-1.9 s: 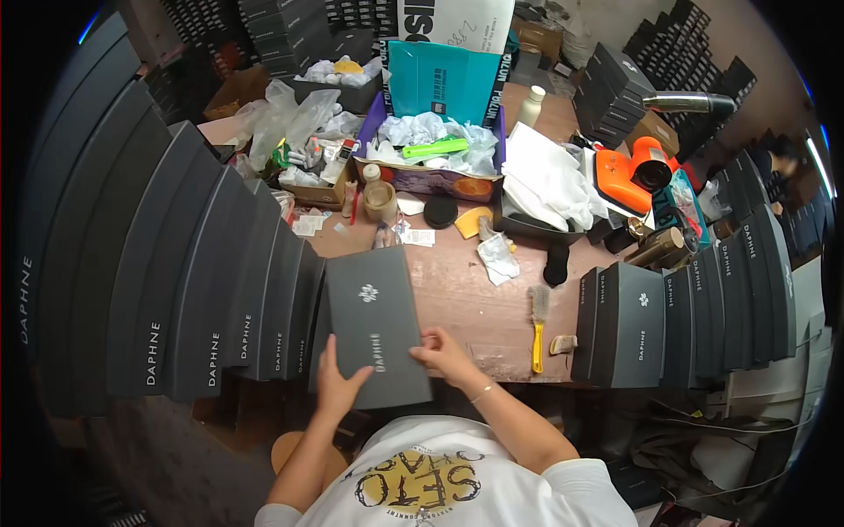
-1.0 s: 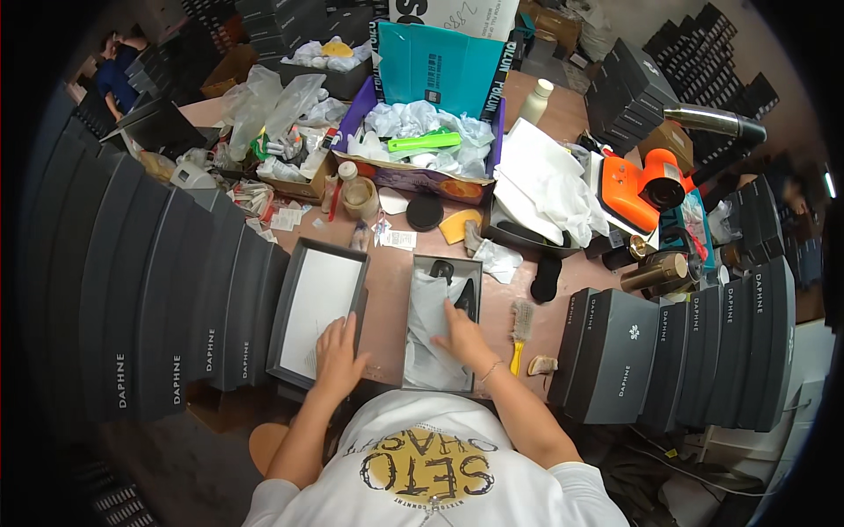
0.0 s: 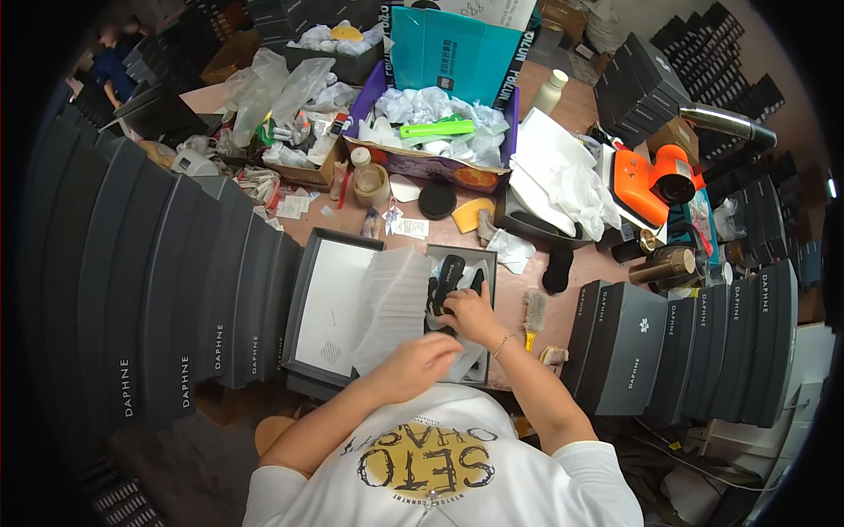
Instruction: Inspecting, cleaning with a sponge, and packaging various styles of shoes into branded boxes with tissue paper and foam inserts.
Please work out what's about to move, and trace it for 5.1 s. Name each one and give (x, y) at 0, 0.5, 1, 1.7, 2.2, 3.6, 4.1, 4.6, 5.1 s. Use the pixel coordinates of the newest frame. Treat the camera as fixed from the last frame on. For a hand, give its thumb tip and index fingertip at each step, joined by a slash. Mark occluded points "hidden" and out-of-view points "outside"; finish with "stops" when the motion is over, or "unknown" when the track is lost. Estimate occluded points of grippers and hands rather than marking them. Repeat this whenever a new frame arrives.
black pointed heeled shoe with gold chain: (446, 289) (424, 304) (415, 342) (427, 319) (414, 329) (407, 330) (411, 327) (401, 338) (421, 325)
white foam toe insert: hidden hidden hidden hidden (461, 304) (421, 326) (409, 313) (397, 322) hidden
white toe stuffing wad: hidden (450, 272) (450, 272) (450, 272) (450, 272) hidden hidden hidden (422, 305)
left hand: (446, 364)/(456, 348) (419, 324)/(420, 283) (396, 305)/(434, 319) (443, 367)/(438, 330) (423, 360)/(422, 341) (426, 368)/(416, 338) (431, 372)/(416, 334) (408, 358)/(406, 352) (430, 358)/(428, 338)
right hand: (442, 321)/(447, 308) (439, 356)/(441, 348) (434, 368)/(434, 346) (434, 315)/(443, 297) (473, 316)/(475, 308) (444, 330)/(436, 320) (414, 328)/(410, 320) (447, 280)/(443, 261) (444, 309)/(444, 298)

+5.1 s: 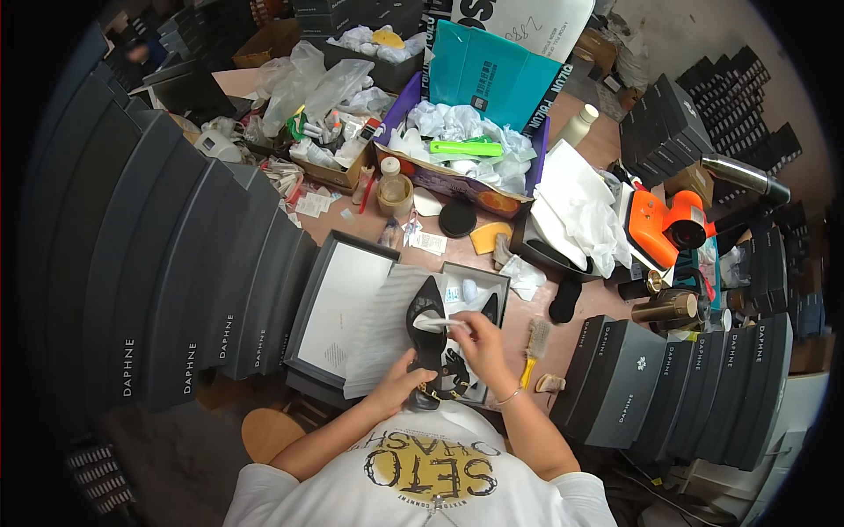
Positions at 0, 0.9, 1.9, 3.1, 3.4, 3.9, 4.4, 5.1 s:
black pointed heeled shoe with gold chain: (429, 340) (431, 345) (411, 342) (421, 308) (416, 322) (431, 330) (433, 370) (415, 339)
black oval sponge: (564, 299) (564, 299) (564, 299) (564, 299) (564, 299) (564, 299) (564, 299) (538, 303)
white toe stuffing wad: (433, 321) (430, 327) (409, 324) hidden hidden hidden hidden hidden
left hand: (433, 373)/(433, 354) (443, 385)/(431, 349) (421, 372)/(412, 346) (409, 325)/(435, 317) (391, 343)/(439, 345) (414, 347)/(447, 348) (436, 315)/(466, 339) (413, 297)/(435, 293)
right hand: (453, 327)/(454, 317) (438, 325)/(427, 284) (459, 291)/(465, 272) (482, 336)/(488, 299) (417, 417)/(431, 392) (428, 400)/(432, 378) (419, 437)/(420, 419) (538, 306)/(542, 292)

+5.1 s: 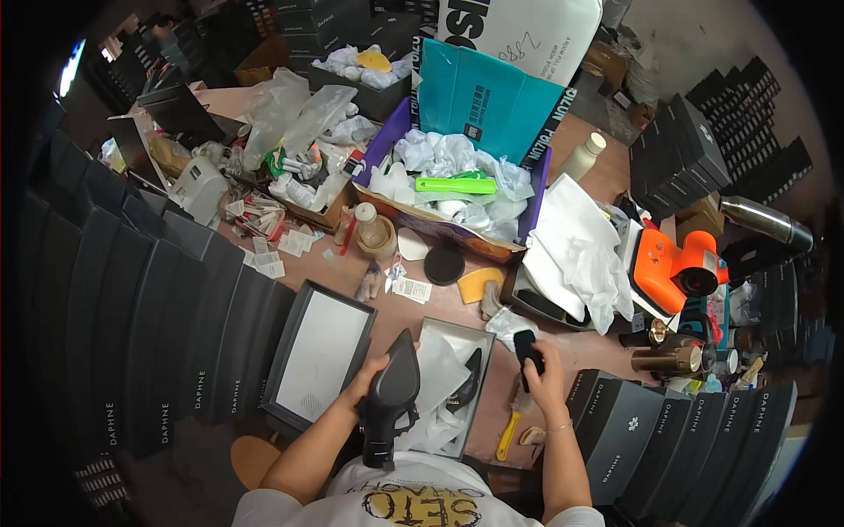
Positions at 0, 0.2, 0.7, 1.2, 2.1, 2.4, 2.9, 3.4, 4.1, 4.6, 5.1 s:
translucent white wrapping sheet: (438, 383) (438, 383) (438, 383) (438, 383) (438, 383) (438, 383) (438, 383) (438, 383) (458, 406) (437, 397) (380, 381)
black pointed heeled shoe with gold chain: (389, 398) (391, 391) (382, 397) (376, 415) (361, 413) (399, 385) (400, 358) (338, 325) (328, 342) stops
black oval sponge: (529, 357) (458, 270) (396, 410) (387, 407) (383, 464) (408, 458) (392, 444) (496, 423) (525, 392) stops
left hand: (387, 357)/(414, 349) (372, 339)/(412, 339) (364, 348)/(399, 351) (358, 366)/(391, 357) (307, 459)/(373, 417) (373, 404)/(395, 381) (374, 384)/(399, 381) (333, 377)/(322, 348) (424, 436)/(431, 415) (387, 418)/(387, 409) (404, 378)/(403, 366)
right hand: (527, 362)/(533, 347) (462, 284)/(464, 264) (383, 414)/(382, 401) (368, 409)/(378, 410) (393, 482)/(375, 476) (410, 446)/(392, 433) (402, 450)/(382, 437) (496, 429)/(496, 416) (512, 417)/(523, 396) (441, 439)/(451, 411) (433, 416)/(442, 395)

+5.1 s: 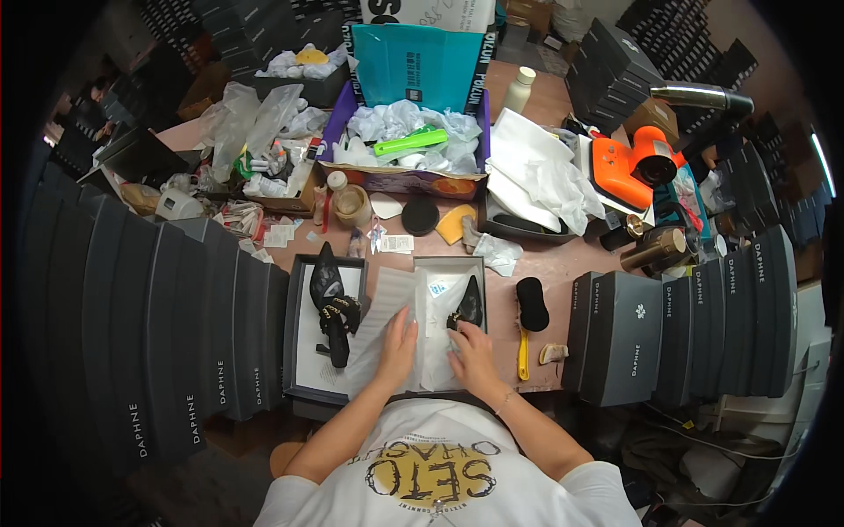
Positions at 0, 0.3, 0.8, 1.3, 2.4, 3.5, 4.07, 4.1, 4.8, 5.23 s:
translucent white wrapping sheet: (392, 332) (396, 335) (421, 336) (433, 325) stops
black pointed heeled shoe with gold chain: (466, 308) (466, 308) (466, 308) (471, 326) (486, 304) (495, 314) (383, 233) (378, 229) (423, 298) (453, 359)
black oval sponge: (531, 303) (531, 303) (531, 303) (531, 303) (531, 303) (531, 303) (439, 219) (431, 211) (426, 301) (423, 323)
left hand: (414, 323)/(410, 315) (417, 308)/(414, 310) (423, 329)/(417, 308) (459, 315)/(442, 303) (453, 304)/(449, 302) (432, 308)/(458, 314) (403, 300)/(436, 291) (402, 298)/(435, 289) (407, 321)/(427, 316) (384, 325)/(425, 323)
right hand: (451, 355)/(454, 330) (487, 359)/(490, 343) (472, 349)/(478, 328) (442, 385)/(450, 383) (446, 383)/(452, 381) (467, 335)/(458, 349) (449, 232)/(445, 209) (435, 221)/(430, 199) (416, 311)/(424, 305) (411, 344)/(420, 339)

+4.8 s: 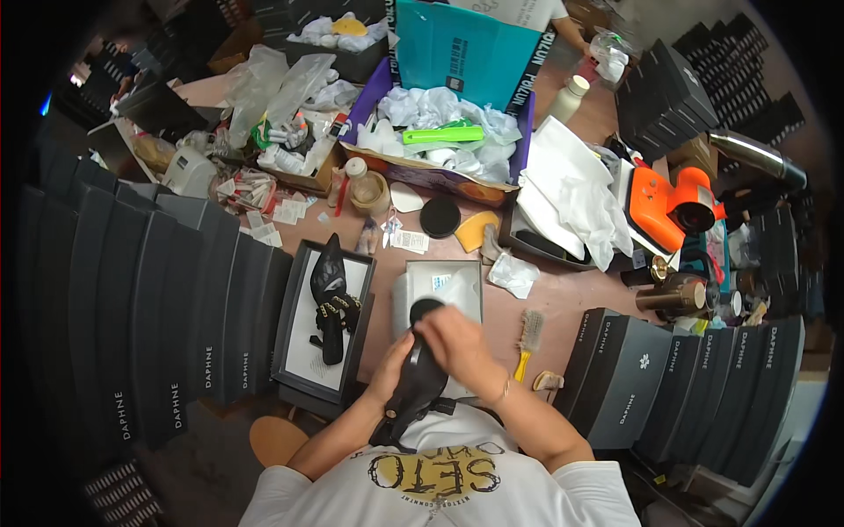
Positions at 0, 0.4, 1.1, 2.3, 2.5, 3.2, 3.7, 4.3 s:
translucent white wrapping sheet: (425, 323) (425, 323) (425, 323) (425, 323) (425, 323) (425, 323) (425, 323) (427, 340)
black pointed heeled shoe with gold chain: (414, 382) (401, 385) (406, 376) (400, 311) (413, 310) (450, 359) (453, 376) (343, 341)
black oval sponge: (429, 318) (421, 339) (421, 384) (469, 373) (454, 368) (522, 284) stops
left hand: (406, 333)/(428, 330) (381, 335)/(425, 337) (382, 324)/(420, 330) (400, 310)/(428, 312) (415, 320)/(430, 307) (439, 329)/(436, 298) (437, 401)/(455, 377) (338, 374)/(339, 354)
right hand: (416, 328)/(426, 324) (405, 362)/(415, 359) (414, 402)/(404, 392) (466, 400)/(463, 385) (462, 387)/(458, 372) (453, 375)/(470, 336) (460, 422)/(453, 395) (444, 360)/(437, 344)

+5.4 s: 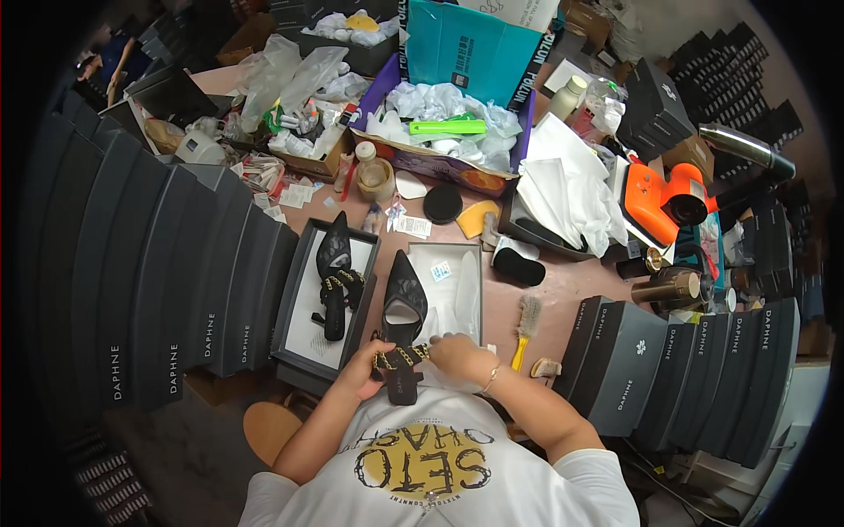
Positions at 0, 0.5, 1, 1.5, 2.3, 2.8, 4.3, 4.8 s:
translucent white wrapping sheet: (446, 329) (452, 340) (462, 368) stops
black pointed heeled shoe with gold chain: (336, 277) (336, 277) (336, 277) (336, 277) (336, 277) (328, 278) (457, 347) (428, 339)
black pointed heeled shoe with gold chain: (402, 328) (408, 323) (419, 326) (428, 328) (420, 288) (451, 301) (485, 330) (471, 327)
white toe stuffing wad: hidden hidden (464, 307) (434, 316) (418, 264) hidden hidden hidden
left hand: (389, 344)/(409, 348) (404, 348)/(406, 332) (421, 355)/(417, 327) (431, 368)/(422, 323) (390, 286)/(426, 287) (347, 310)/(311, 278) (411, 320)/(451, 327) (390, 320)/(429, 325)
right hand: (436, 357)/(428, 356) (444, 346)/(444, 339) (463, 319)/(469, 304) (434, 324)/(452, 280) (472, 335)/(484, 285) (446, 353)/(454, 333) (502, 340)/(471, 321) (491, 338)/(457, 318)

